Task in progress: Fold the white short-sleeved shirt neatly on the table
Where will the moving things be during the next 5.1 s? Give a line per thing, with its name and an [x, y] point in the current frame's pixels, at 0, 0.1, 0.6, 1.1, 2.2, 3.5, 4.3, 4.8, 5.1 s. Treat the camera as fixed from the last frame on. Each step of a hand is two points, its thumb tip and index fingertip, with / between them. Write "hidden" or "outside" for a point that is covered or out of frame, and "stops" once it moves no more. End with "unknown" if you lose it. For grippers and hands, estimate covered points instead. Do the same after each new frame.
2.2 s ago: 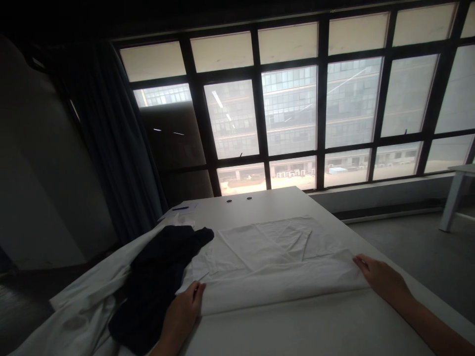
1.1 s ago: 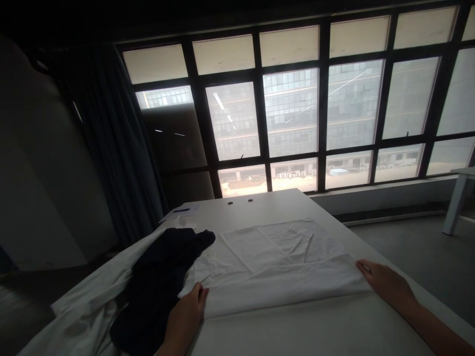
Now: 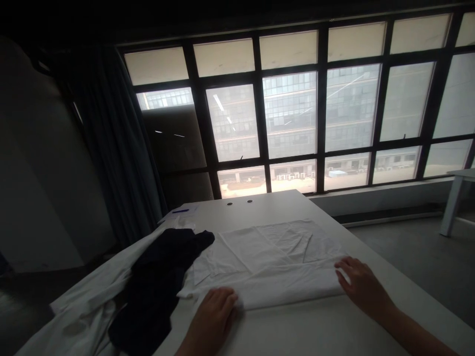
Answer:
white short-sleeved shirt: [273, 266] [274, 266] [271, 264] [271, 265] [277, 287] [271, 301] [273, 295] [277, 303] [276, 295]
left hand: [231, 306]/[239, 298] [250, 306]/[260, 292] [259, 296]/[257, 270] [222, 295]/[219, 273] [254, 329]/[258, 295] [212, 261]/[210, 258] [206, 258]/[203, 261] [205, 289]/[209, 291] [210, 276]/[212, 279]
right hand: [337, 274]/[334, 269] [315, 285]/[310, 277] [283, 290]/[280, 268] [339, 272]/[337, 256] [311, 303]/[305, 274] [323, 247]/[320, 243] [331, 239]/[328, 239] [349, 273]/[345, 276] [343, 262]/[338, 264]

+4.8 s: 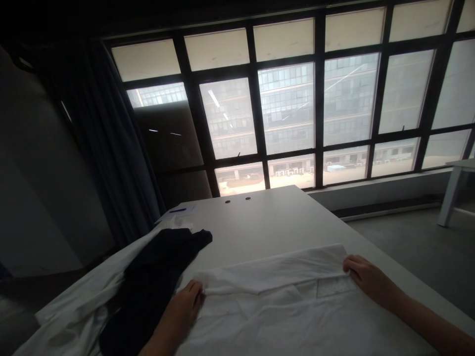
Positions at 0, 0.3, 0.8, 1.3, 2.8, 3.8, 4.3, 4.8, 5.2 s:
left hand: [201, 292]/[205, 295] [206, 278]/[208, 281] [203, 280]/[206, 282] [202, 283]/[209, 280] [263, 279]/[265, 279] [265, 283]/[266, 266] [260, 283]/[259, 266] [202, 266]/[197, 271] [204, 265]/[200, 270]
right hand: [350, 271]/[346, 275] [344, 260]/[339, 261] [350, 263]/[349, 266] [349, 262]/[351, 269] [345, 253]/[343, 250] [282, 268]/[276, 257] [297, 258]/[296, 243] [330, 242]/[340, 242] [334, 239]/[339, 243]

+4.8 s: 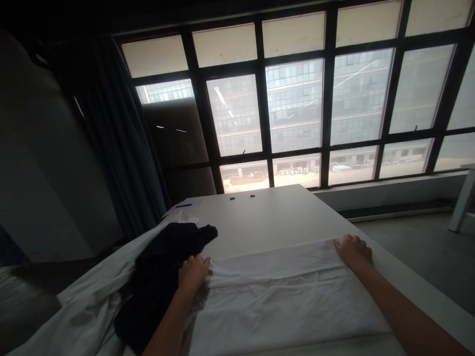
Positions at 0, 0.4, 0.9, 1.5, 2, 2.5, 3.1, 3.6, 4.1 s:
left hand: [209, 259]/[204, 263] [211, 258]/[207, 263] [210, 254]/[208, 259] [208, 256]/[206, 261] [209, 259]/[204, 269] [229, 261]/[229, 257] [238, 274]/[244, 270] [220, 279]/[228, 274] [255, 274]/[251, 258]
right hand: [337, 240]/[346, 241] [341, 238]/[345, 242] [343, 236]/[346, 241] [341, 238]/[345, 243] [342, 238]/[346, 243] [337, 239]/[340, 237] [265, 275]/[260, 270] [267, 280]/[262, 279] [266, 275]/[263, 260]

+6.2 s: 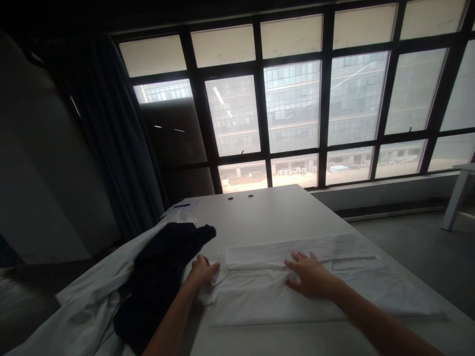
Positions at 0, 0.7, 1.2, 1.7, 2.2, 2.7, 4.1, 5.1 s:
white short-sleeved shirt: [301, 281] [301, 282] [296, 285] [308, 286] [309, 283] [308, 284] [300, 292] [302, 294]
left hand: [218, 264]/[211, 263] [215, 261]/[221, 264] [226, 241]/[230, 241] [277, 281]/[275, 278] [248, 339]/[248, 325] [244, 335]/[250, 337] [237, 251]/[239, 249] [239, 255]/[239, 259]
right hand: [288, 282]/[284, 263] [268, 299]/[262, 264] [251, 264]/[251, 253] [277, 239]/[279, 244] [275, 335]/[270, 312] [283, 330]/[280, 330] [266, 241]/[261, 239] [263, 252]/[267, 251]

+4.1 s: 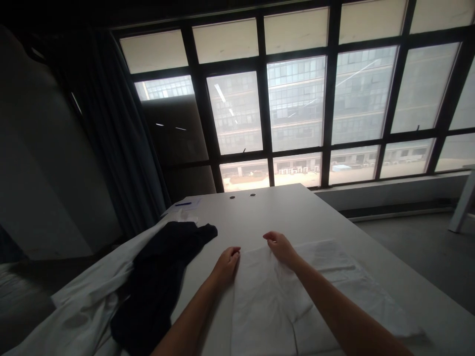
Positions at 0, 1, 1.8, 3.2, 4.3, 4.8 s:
left hand: [239, 252]/[241, 250] [240, 256]/[241, 261] [283, 299]/[272, 262] outside/[276, 297] [310, 299]/[301, 271] [319, 305]/[303, 265]
right hand: [270, 242]/[264, 239] [266, 253]/[270, 252] [269, 248]/[272, 248] [311, 261]/[309, 246] [339, 252]/[336, 248] [316, 222]/[309, 225]

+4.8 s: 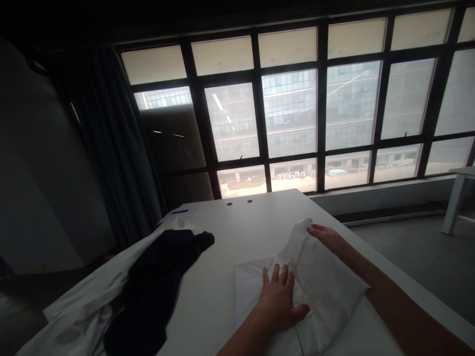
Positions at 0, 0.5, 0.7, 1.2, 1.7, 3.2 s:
white short-sleeved shirt: [298, 295] [284, 297] [272, 303] [269, 311] [269, 313] [267, 319]
left hand: [310, 309]/[296, 271] [287, 274]/[288, 267] [249, 243]/[256, 249] [249, 258]/[244, 262] [246, 257]/[244, 260] [246, 262]/[247, 254]
right hand: [307, 228]/[302, 231] [269, 237]/[267, 239] [261, 250]/[257, 250] [245, 286]/[244, 277] [270, 254]/[272, 260] [265, 296]/[264, 273]

